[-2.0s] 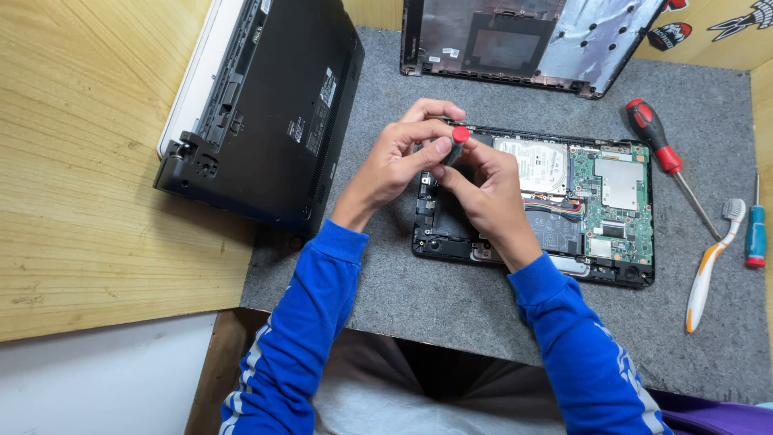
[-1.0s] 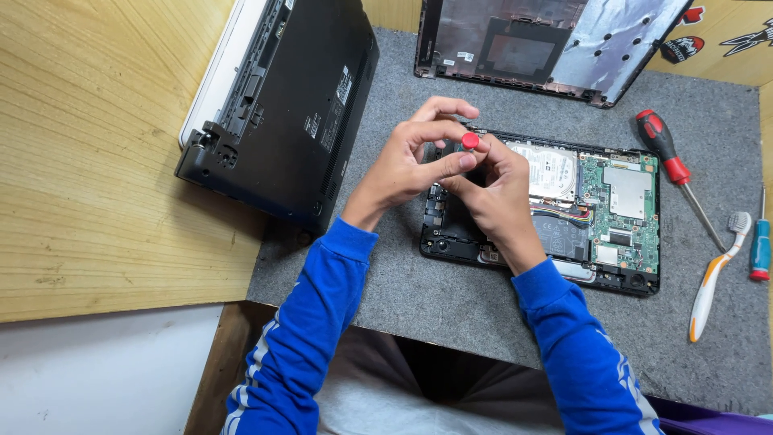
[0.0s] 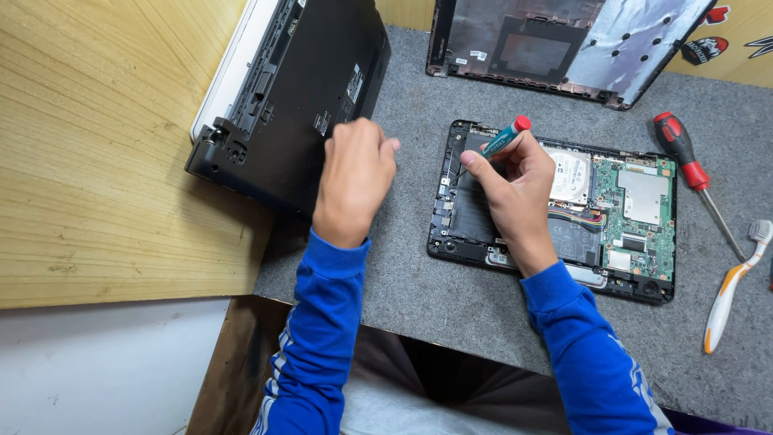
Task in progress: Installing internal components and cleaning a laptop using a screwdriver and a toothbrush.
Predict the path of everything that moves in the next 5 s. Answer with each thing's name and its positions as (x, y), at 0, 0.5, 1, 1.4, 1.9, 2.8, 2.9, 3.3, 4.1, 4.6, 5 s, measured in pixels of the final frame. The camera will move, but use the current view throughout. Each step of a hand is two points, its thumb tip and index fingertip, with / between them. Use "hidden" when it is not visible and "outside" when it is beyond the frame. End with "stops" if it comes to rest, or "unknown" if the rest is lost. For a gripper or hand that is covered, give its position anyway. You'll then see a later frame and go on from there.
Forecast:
small teal screwdriver with red cap: (493, 147) (547, 140) (564, 156) (546, 159) (537, 164) (523, 175) (526, 174) (544, 163) (546, 140) (528, 144) (517, 150)
open laptop with exposed motherboard: (556, 208) (556, 208) (556, 208) (556, 208) (556, 208) (556, 208) (556, 208) (556, 208) (556, 208) (573, 228) (571, 228)
left hand: (393, 140)/(385, 151) (379, 172)/(376, 176) (448, 130)/(455, 142) (463, 130)/(469, 147) (467, 134)/(472, 153) (467, 130)/(471, 144) (468, 129)/(472, 141) (465, 126)/(481, 129) (458, 160)/(466, 108) (460, 204)/(477, 145) (459, 189)/(473, 157)
right hand: (463, 154)/(488, 153) (517, 136)/(539, 139) (538, 141)/(554, 145) (522, 148)/(540, 150) (507, 154)/(529, 156) (502, 162)/(515, 169) (503, 161)/(516, 168) (515, 150)/(533, 154) (523, 135)/(533, 136) (506, 143)/(519, 142) (493, 148)/(505, 148)

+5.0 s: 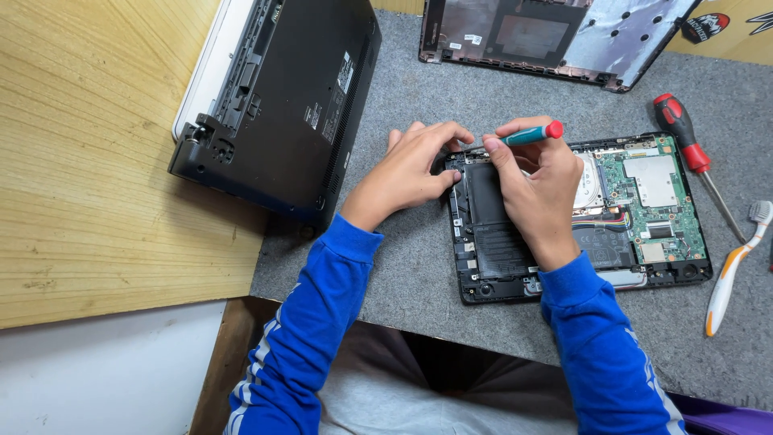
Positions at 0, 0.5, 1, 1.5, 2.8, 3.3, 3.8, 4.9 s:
small teal screwdriver with red cap: (517, 139) (571, 123) (587, 120) (582, 122) (576, 139) (645, 122) (639, 149) (593, 162)
open laptop with exposed motherboard: (574, 217) (567, 204) (567, 204) (567, 204) (567, 204) (564, 203) (550, 178) (552, 178)
left hand: (457, 181)/(471, 147) (432, 94)/(429, 103) (439, 129)/(441, 111) (483, 152)/(483, 123) (497, 137)/(499, 130) (537, 217)/(530, 141) (518, 174)/(520, 138) (513, 185)/(511, 185)
right hand: (492, 137)/(504, 137) (549, 114)/(560, 115) (565, 111)/(572, 116) (564, 111)/(569, 113) (546, 126)/(559, 129) (624, 107)/(637, 112) (614, 141)/(622, 140) (565, 158)/(579, 152)

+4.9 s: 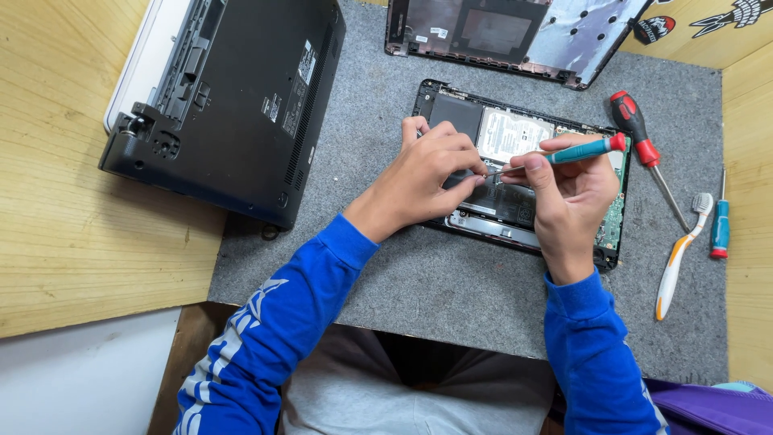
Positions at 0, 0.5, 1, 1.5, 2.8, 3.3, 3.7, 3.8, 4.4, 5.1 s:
small teal screwdriver with red cap: (557, 157) (568, 163) (661, 232) (643, 218) (627, 204) (626, 215) (625, 225) (625, 229) (621, 229) (630, 214)
left hand: (480, 180)/(478, 180) (476, 190)/(480, 174) (500, 209)/(512, 183) (505, 220)/(516, 194) (652, 217)/(682, 187) (654, 219)/(691, 204) (668, 233)/(697, 227) (675, 238)/(704, 232) (666, 237)/(697, 231) (494, 150)/(516, 121)
right hand: (530, 153)/(543, 147) (532, 156)/(549, 151) (642, 218)/(647, 218) (612, 208)/(621, 207) (594, 217)/(596, 215) (604, 221)/(606, 218) (609, 219)/(609, 226) (598, 221)/(624, 243) (596, 222)/(596, 216) (603, 213)/(622, 217)

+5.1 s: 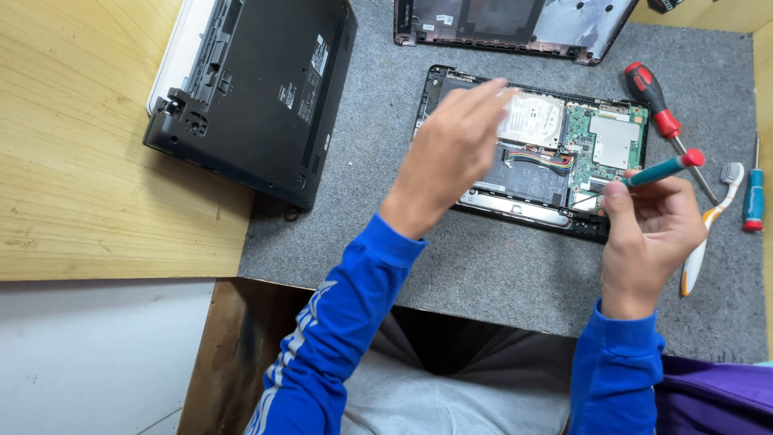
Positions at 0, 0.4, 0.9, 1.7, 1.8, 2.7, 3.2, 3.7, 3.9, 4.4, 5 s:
small teal screwdriver with red cap: (639, 180) (635, 173) (651, 94) (623, 98) (617, 105) (601, 130) (585, 139) (593, 98) (547, 79) (527, 83) (520, 84)
open laptop with exposed motherboard: (529, 152) (529, 152) (529, 152) (530, 188) (529, 192) stops
left hand: (496, 122)/(515, 92) (352, 167)/(351, 159) (406, 114)/(412, 119) (471, 89)/(465, 95) (476, 97)/(474, 102) (529, 91)/(533, 105) (526, 89)/(528, 105) (479, 78)/(486, 76) (456, 95)/(460, 91) (463, 114)/(463, 110) (461, 113)/(463, 111)
right hand: (612, 180)/(631, 183) (607, 174)/(631, 175) (638, 99)/(635, 95) (617, 114)/(613, 123) (610, 117)/(606, 125) (576, 117)/(596, 119) (563, 124)/(575, 129) (567, 92)/(584, 91) (528, 76)/(540, 72) (513, 80)/(526, 76) (502, 83)/(516, 78)

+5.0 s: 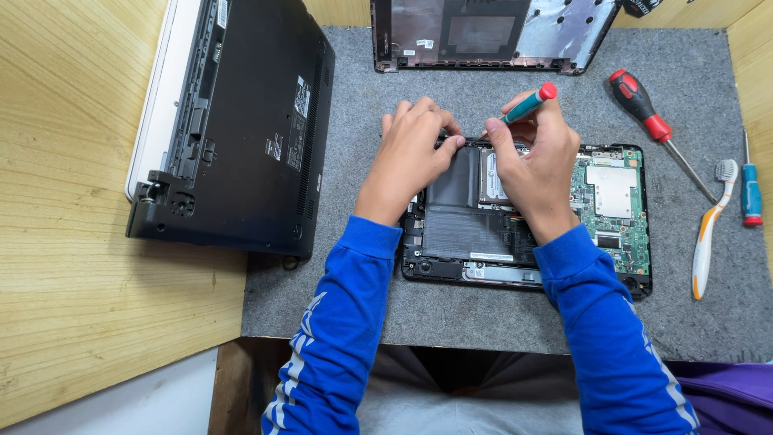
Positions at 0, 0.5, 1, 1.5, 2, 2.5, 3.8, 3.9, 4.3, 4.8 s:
small teal screwdriver with red cap: (516, 114) (502, 113) (509, 99) (503, 101) (500, 102) (507, 104) (495, 97) (493, 95) (500, 102) (494, 99)
left hand: (454, 142)/(457, 140) (484, 141)/(481, 144) (492, 132)/(491, 132) (482, 132)/(487, 135) (484, 136)/(481, 141) (482, 134)/(485, 136) (509, 109)/(497, 87) (502, 104)/(495, 82) (501, 102)/(499, 68) (491, 92)/(495, 63)
right hand: (496, 114)/(511, 108) (472, 121)/(500, 112) (479, 105)/(521, 99) (478, 113)/(519, 104) (487, 117)/(496, 105) (478, 107)/(485, 93) (475, 116)/(507, 112) (477, 112)/(487, 103) stops

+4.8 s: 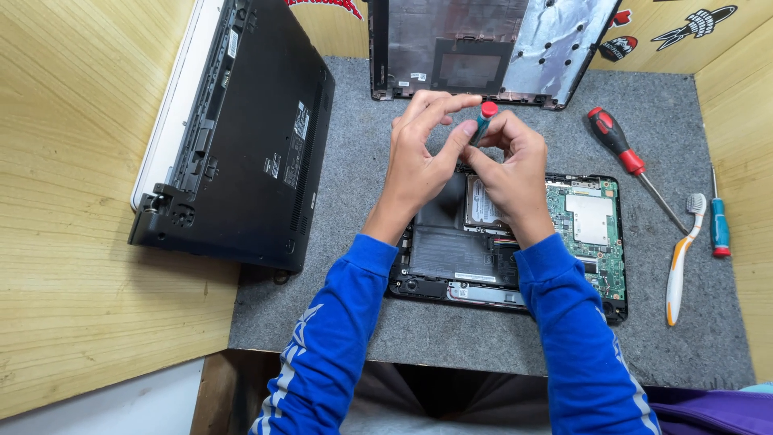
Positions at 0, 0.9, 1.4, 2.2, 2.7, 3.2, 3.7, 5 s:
small teal screwdriver with red cap: (478, 129) (494, 131) (506, 124) (504, 129) (516, 131) stops
left hand: (474, 123)/(478, 98) (428, 113)/(422, 97) (376, 163)/(371, 159) (395, 139)/(396, 138) (428, 130)/(431, 150) (446, 131)/(450, 150) (449, 129)/(456, 149) (445, 129)/(461, 120)
right hand: (459, 142)/(474, 137) (465, 137)/(491, 139) (482, 120)/(493, 125) (485, 124)/(492, 126) (498, 123)/(503, 123) stops

